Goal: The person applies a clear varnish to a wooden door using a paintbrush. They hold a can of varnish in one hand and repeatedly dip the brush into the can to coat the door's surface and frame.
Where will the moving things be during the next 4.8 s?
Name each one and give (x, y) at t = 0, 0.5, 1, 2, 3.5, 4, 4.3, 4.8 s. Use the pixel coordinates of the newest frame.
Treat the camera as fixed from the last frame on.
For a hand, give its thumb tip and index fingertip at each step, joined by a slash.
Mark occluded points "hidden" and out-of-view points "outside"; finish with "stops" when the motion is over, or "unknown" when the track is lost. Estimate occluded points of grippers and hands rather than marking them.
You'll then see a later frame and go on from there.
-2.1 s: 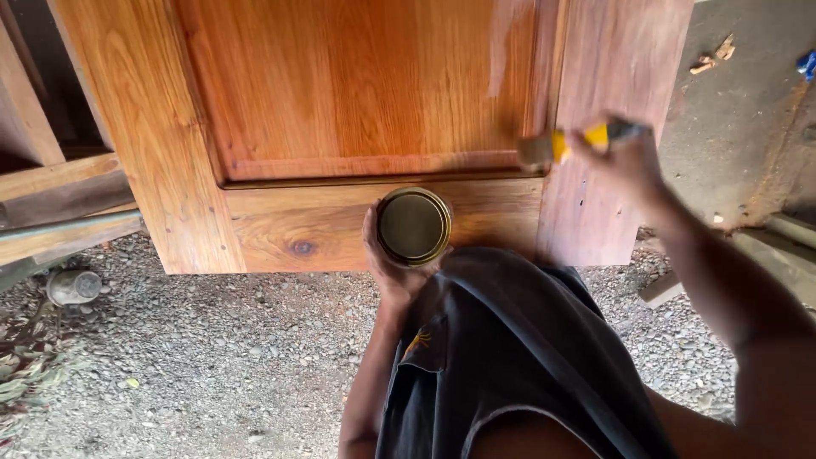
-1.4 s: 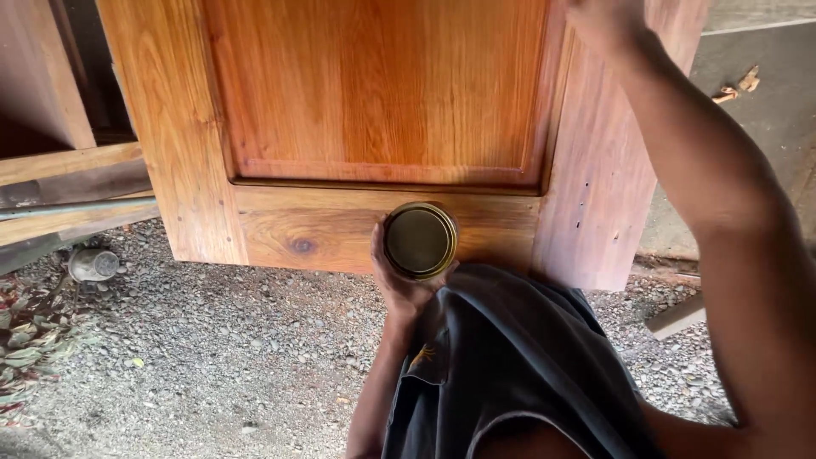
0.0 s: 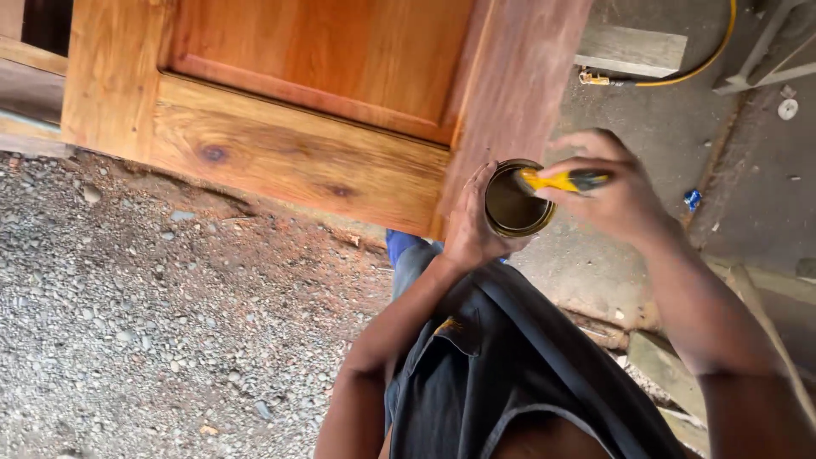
open metal varnish can: (518, 199) (679, 212) (711, 118) (563, 98) (595, 120) (594, 130) (602, 134) (605, 122)
yellow-handled paintbrush: (561, 180) outside outside outside outside outside outside outside
left hand: (528, 236)/(490, 163) (692, 252)/(654, 177) (727, 164)/(685, 84) (550, 103)/(524, 108) (643, 95)/(554, 157) (647, 105)/(549, 168) (654, 107)/(556, 171) (641, 90)/(562, 153)
right hand: (541, 191)/(548, 176) (804, 205)/outside outside outside outside unknown

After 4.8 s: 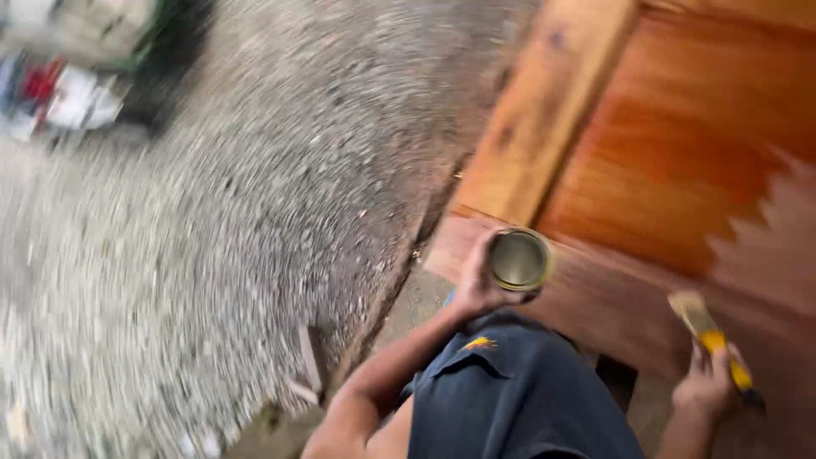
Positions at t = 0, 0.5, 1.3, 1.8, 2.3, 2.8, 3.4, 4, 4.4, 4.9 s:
open metal varnish can: (519, 261) (540, 267) (519, 258) (486, 225) (467, 205) (453, 213) (457, 214) (462, 212) (468, 220) (493, 229)
yellow-handled paintbrush: (715, 347) (743, 379) (694, 318) (666, 299) (632, 226) (570, 198) (561, 198) (673, 252) (583, 231) (704, 283)
left hand: (537, 291)/(503, 228) (545, 301)/(520, 226) (526, 289)/(497, 216) (493, 259)/(474, 193) (470, 233)/(448, 177) (460, 238)/(432, 188) (466, 237)/(435, 190) (470, 236)/(439, 186) (477, 246)/(447, 191) (498, 256)/(472, 199)
right hand: (723, 351)/(733, 348) (742, 377)/(756, 384) (689, 314)/(699, 320) (665, 295)/(676, 301) (634, 224)/(643, 219) (566, 197)/(577, 194) (555, 198)/(561, 194) (675, 254)/(680, 246) (582, 235)/(587, 231) (703, 286)/(707, 280)

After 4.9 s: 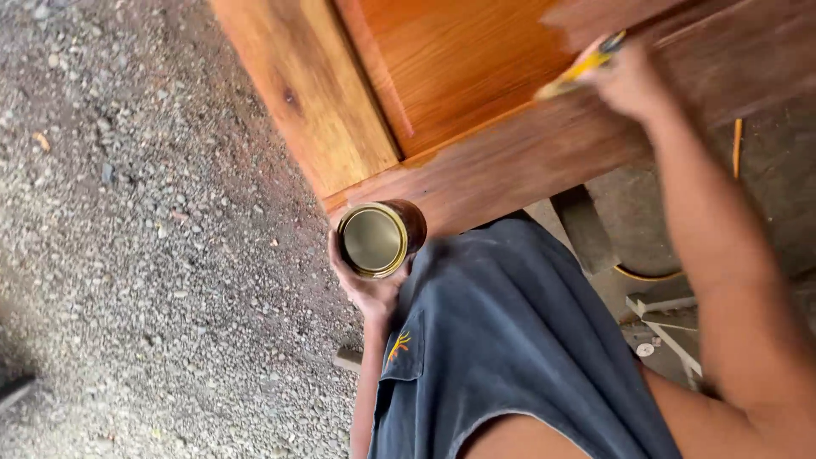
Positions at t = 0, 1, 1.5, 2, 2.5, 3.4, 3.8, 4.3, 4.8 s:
open metal varnish can: (379, 237) (436, 207) (434, 204) (448, 200) (481, 191) (526, 195) (552, 196) (554, 184) (555, 174)
yellow-handled paintbrush: (580, 69) (560, 52) (550, 44) (629, 54) (545, 103) (693, 64) (564, 197) (625, 200) (629, 229)
left hand: (409, 252)/(331, 235) (467, 232)/(388, 199) (465, 228)/(388, 197) (481, 225)/(402, 186) (511, 222)/(439, 175) (538, 235)/(500, 163) (557, 236)/(535, 156) (566, 230)/(533, 149) (571, 213)/(530, 137)

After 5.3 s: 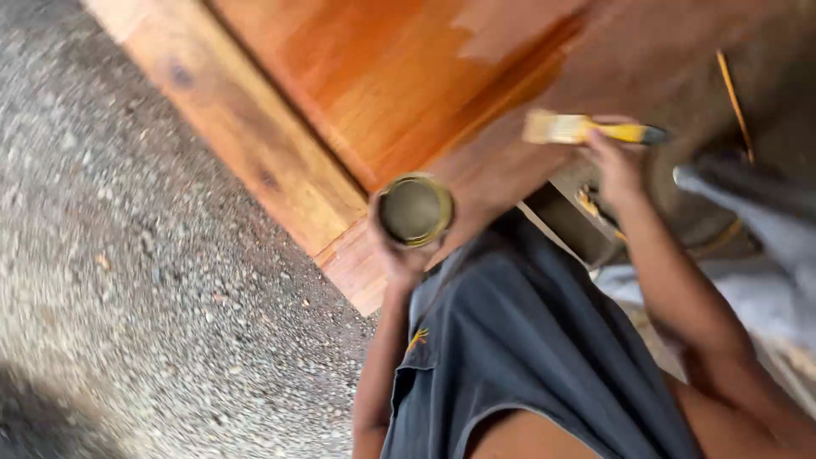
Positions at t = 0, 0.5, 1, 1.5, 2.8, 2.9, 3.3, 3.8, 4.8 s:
open metal varnish can: (413, 212) (391, 226) (406, 208) (409, 203) (441, 206) (441, 208) (443, 210) (427, 217) (462, 234)
yellow-handled paintbrush: (592, 130) (556, 130) (567, 91) (620, 80) (675, 104) (730, 72) (729, 91) (654, 137) (505, 224)
left hand: (449, 231)/(385, 193) (424, 241)/(346, 224) (438, 228)/(362, 217) (448, 223)/(361, 200) (470, 229)/(396, 200) (471, 230)/(398, 201) (475, 229)/(391, 192) (452, 243)/(387, 204) (481, 268)/(437, 205)
right hand: (590, 132)/(601, 123) (560, 123)/(565, 123) (577, 89)/(579, 78) (612, 83)/(621, 75) (662, 118)/(671, 107) (709, 83)/(709, 79) (703, 91)/(714, 90) (632, 148)/(636, 147) (497, 228)/(495, 215)

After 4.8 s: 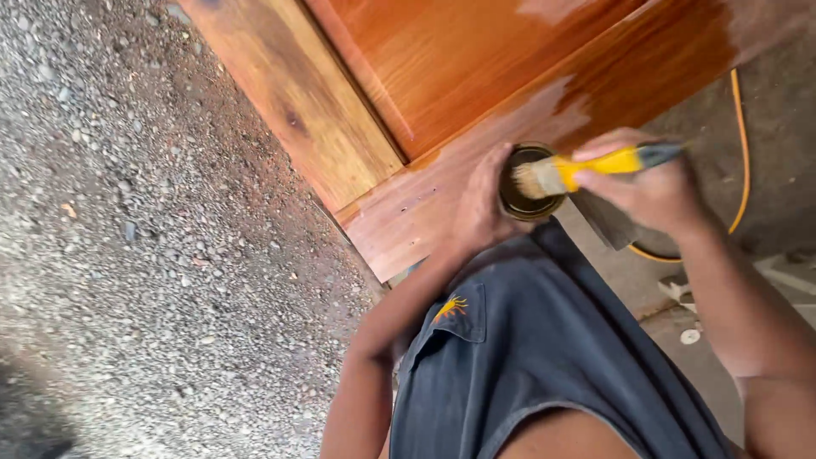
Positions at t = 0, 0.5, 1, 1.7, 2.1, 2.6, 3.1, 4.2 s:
open metal varnish can: (529, 182) (483, 210) (463, 217) (369, 247) (377, 245) (392, 237) (393, 246) (388, 253)
yellow-handled paintbrush: (594, 167) (536, 222) (524, 281) (609, 178) (641, 167) (665, 162) (568, 161) (600, 89)
left hand: (542, 222)/(508, 147) (500, 249)/(460, 178) (479, 253)/(457, 180) (402, 268)/(323, 230) (405, 264)/(331, 233) (424, 263)/(343, 220) (426, 271)/(346, 229) (420, 275)/(341, 245)
right hand: (584, 171)/(584, 156) (523, 211)/(530, 215) (523, 285)/(511, 279) (591, 182)/(598, 180) (631, 172)/(638, 164) (644, 165)/(653, 166) (566, 171)/(568, 172) (592, 104)/(596, 89)

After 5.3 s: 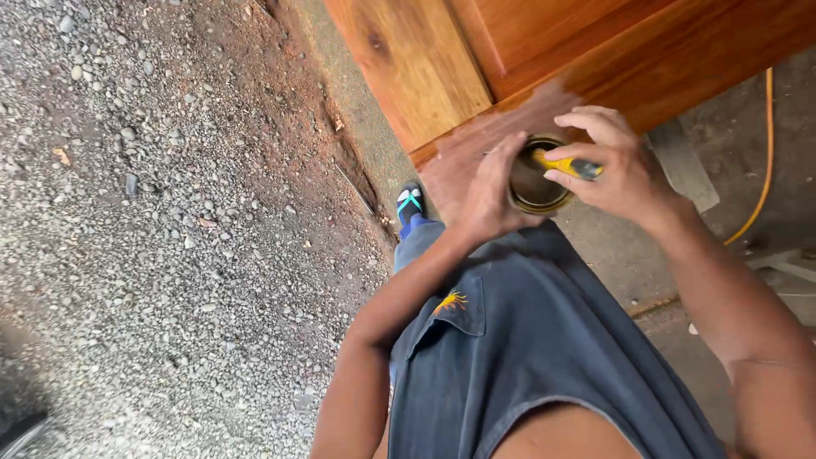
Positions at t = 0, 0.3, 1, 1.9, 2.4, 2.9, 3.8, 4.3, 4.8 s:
open metal varnish can: (538, 176) (495, 187) (365, 178) (316, 208) (307, 212) (312, 211) (341, 213) (374, 211) (394, 210)
yellow-handled paintbrush: (565, 163) (562, 183) (514, 194) (430, 192) (448, 173) (526, 127) (568, 129) (590, 131) (550, 119)
left hand: (547, 217)/(520, 138) (502, 230)/(477, 148) (392, 212)/(331, 147) (347, 238)/(268, 185) (337, 239)/(256, 191) (340, 238)/(263, 195) (366, 242)/(292, 189) (397, 246)/(331, 178) (414, 244)/(352, 181)
right hand: (554, 168)/(554, 153) (546, 172)/(554, 172) (516, 193)/(522, 185) (428, 207)/(427, 201) (449, 173)/(455, 168) (517, 131)/(523, 131) unknown

